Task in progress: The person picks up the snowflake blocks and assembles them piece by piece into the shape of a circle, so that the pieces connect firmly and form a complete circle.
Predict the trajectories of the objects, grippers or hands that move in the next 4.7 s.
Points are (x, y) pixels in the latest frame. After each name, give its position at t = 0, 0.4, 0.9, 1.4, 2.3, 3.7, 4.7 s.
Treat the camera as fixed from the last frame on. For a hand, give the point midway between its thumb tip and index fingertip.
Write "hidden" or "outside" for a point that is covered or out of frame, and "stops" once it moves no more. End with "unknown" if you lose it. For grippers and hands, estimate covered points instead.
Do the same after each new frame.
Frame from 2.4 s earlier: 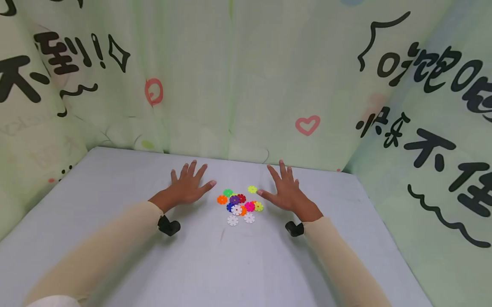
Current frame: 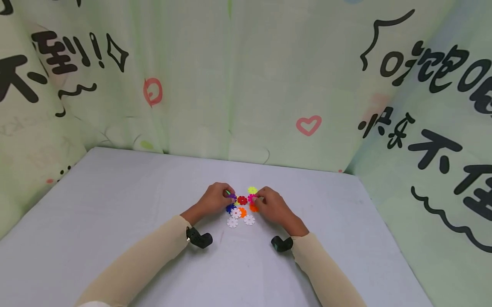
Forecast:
purple snowflake block: (233, 198) (234, 196) (235, 198) (236, 199) (234, 201) (225, 201) (223, 204)
pink snowflake block: (251, 199) (250, 199) (249, 199) (245, 197) (239, 198) (233, 194) (230, 198)
right hand: (260, 199) (258, 197) (256, 196) (254, 194) (250, 197) (257, 203) (256, 200)

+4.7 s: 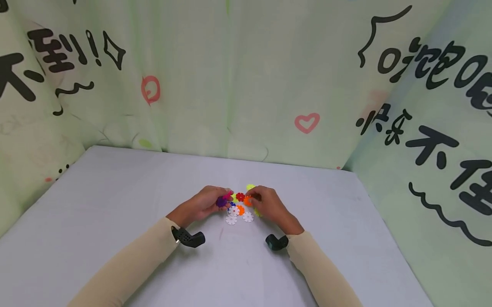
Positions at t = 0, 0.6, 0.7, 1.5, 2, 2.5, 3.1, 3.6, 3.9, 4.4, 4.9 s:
purple snowflake block: (221, 201) (224, 203) (224, 203) (227, 202) (225, 201) (223, 202) (218, 204) (213, 205) (211, 205) (211, 207) (214, 208)
pink snowflake block: (228, 195) (231, 196) (231, 197) hidden hidden hidden (222, 198) (218, 198) (216, 198) (216, 201) hidden
orange snowflake block: (248, 200) (242, 191) (242, 188) (240, 187) (237, 187) (234, 189) (230, 191) (224, 191) (222, 193) (222, 196) (223, 198)
right hand: (254, 198) (250, 187) (251, 184) (249, 183) (246, 184) (244, 186) (250, 192) (248, 193) (246, 194) (247, 195) (249, 191)

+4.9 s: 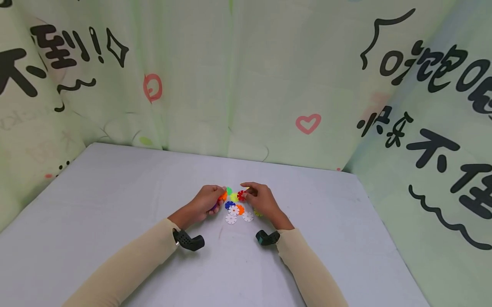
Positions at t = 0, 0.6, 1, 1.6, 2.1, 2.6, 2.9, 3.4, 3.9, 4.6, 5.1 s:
red snowflake block: (241, 195) (236, 195) (233, 193) (231, 195) (230, 193) (225, 188) (221, 191) stops
right hand: (250, 191) (245, 192) (244, 191) (242, 193) (241, 192) (251, 189) (260, 186) (263, 184) (260, 186) (259, 187) (251, 185)

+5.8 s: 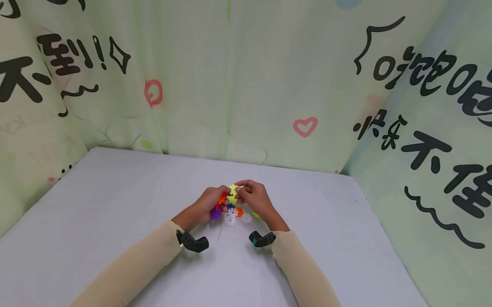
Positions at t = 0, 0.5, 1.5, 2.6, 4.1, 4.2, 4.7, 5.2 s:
purple snowflake block: (216, 214) (215, 214) (207, 211) (208, 216) (205, 217) (207, 217) (212, 219) (212, 219)
pink snowflake block: (218, 207) (214, 206) (208, 205) (208, 210) stops
orange snowflake block: (222, 200) (223, 198) (211, 199) (210, 204) hidden hidden (210, 204) (207, 205)
red snowflake block: (227, 194) (223, 194) (216, 193) (215, 198) hidden hidden (213, 196) (212, 198)
yellow-green snowflake block: (234, 189) (233, 188) (222, 186) (219, 190) (223, 194) (223, 193) (218, 188) (215, 189)
yellow-green snowflake block: (232, 200) (232, 200) (232, 200) (236, 196) (228, 192) (228, 191) (223, 184) (219, 184)
left hand: (237, 192) (237, 189) (228, 186) (226, 187) (232, 188) (232, 188) (224, 184) (227, 181)
right hand: (244, 186) (242, 186) (243, 193) (242, 193) (239, 190) (239, 190) (242, 195) (238, 209)

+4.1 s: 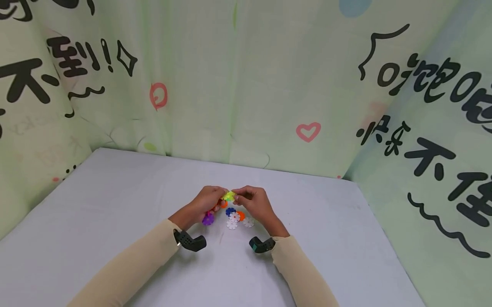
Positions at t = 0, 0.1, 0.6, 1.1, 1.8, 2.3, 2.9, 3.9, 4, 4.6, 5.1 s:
purple snowflake block: (208, 219) (210, 219) (214, 222) (214, 221) (214, 224) (216, 227) (217, 232) (220, 227) stops
pink snowflake block: (210, 213) (211, 213) (213, 214) (212, 215) (212, 218) (213, 220) stops
orange snowflake block: hidden hidden (212, 206) (209, 207) (209, 210) (211, 213) (214, 217) (212, 213) (211, 213) (210, 215) (208, 216)
red snowflake block: hidden hidden (215, 199) (214, 200) (213, 202) (216, 207) (220, 210) (216, 205) (214, 205) (213, 207) (208, 210)
yellow-green snowflake block: (225, 196) (226, 196) (220, 191) (217, 191) (217, 195) (220, 199) (223, 203) (218, 199) (217, 199) (215, 201) (212, 202)
yellow-green snowflake block: (231, 194) (231, 194) (226, 187) (222, 186) (222, 191) (225, 194) (228, 199) (223, 194) (221, 193) (219, 196) (215, 196)
white snowflake block: (234, 217) (234, 217) (234, 217) (234, 215) (238, 208) (239, 199) (235, 194) (229, 188) (227, 188) (224, 189) (222, 191)
right hand: (241, 193) (242, 193) (244, 198) (240, 212) (244, 204) (247, 195) (244, 189) (247, 193) (247, 197) (261, 205) (267, 213)

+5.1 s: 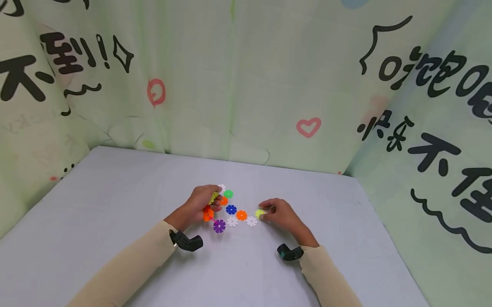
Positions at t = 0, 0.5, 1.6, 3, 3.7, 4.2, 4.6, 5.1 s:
purple snowflake block: (219, 226) (215, 233) (221, 233) (220, 235) (229, 243) (236, 236) (237, 239) (238, 242)
pink snowflake block: (214, 222) (210, 227) (216, 227) (215, 229) (223, 239) (229, 234) (229, 237) (230, 238)
orange snowflake block: (208, 215) (206, 220) (210, 221) (209, 224) (216, 232) (221, 229) (221, 232) (221, 234)
red snowflake block: (208, 208) (208, 212) (213, 213) (212, 216) (213, 223) (216, 222) (216, 225) (216, 226)
yellow-green snowflake block: (211, 200) (212, 205) (216, 206) (217, 210) (212, 214) (213, 214) (213, 217) (213, 219)
yellow-green snowflake block: (215, 194) (216, 200) (219, 201) hidden (215, 206) (214, 205) (214, 208) (215, 210)
white snowflake block: (221, 189) (222, 193) (223, 195) (225, 200) (218, 198) (219, 199) (217, 202) (218, 203)
yellow-green snowflake block: (261, 213) (261, 212) (243, 200) (230, 196) (226, 194) (222, 193) stops
right hand: (267, 211) (267, 211) (250, 195) (240, 196) (246, 199) (249, 211) (251, 213) (253, 203)

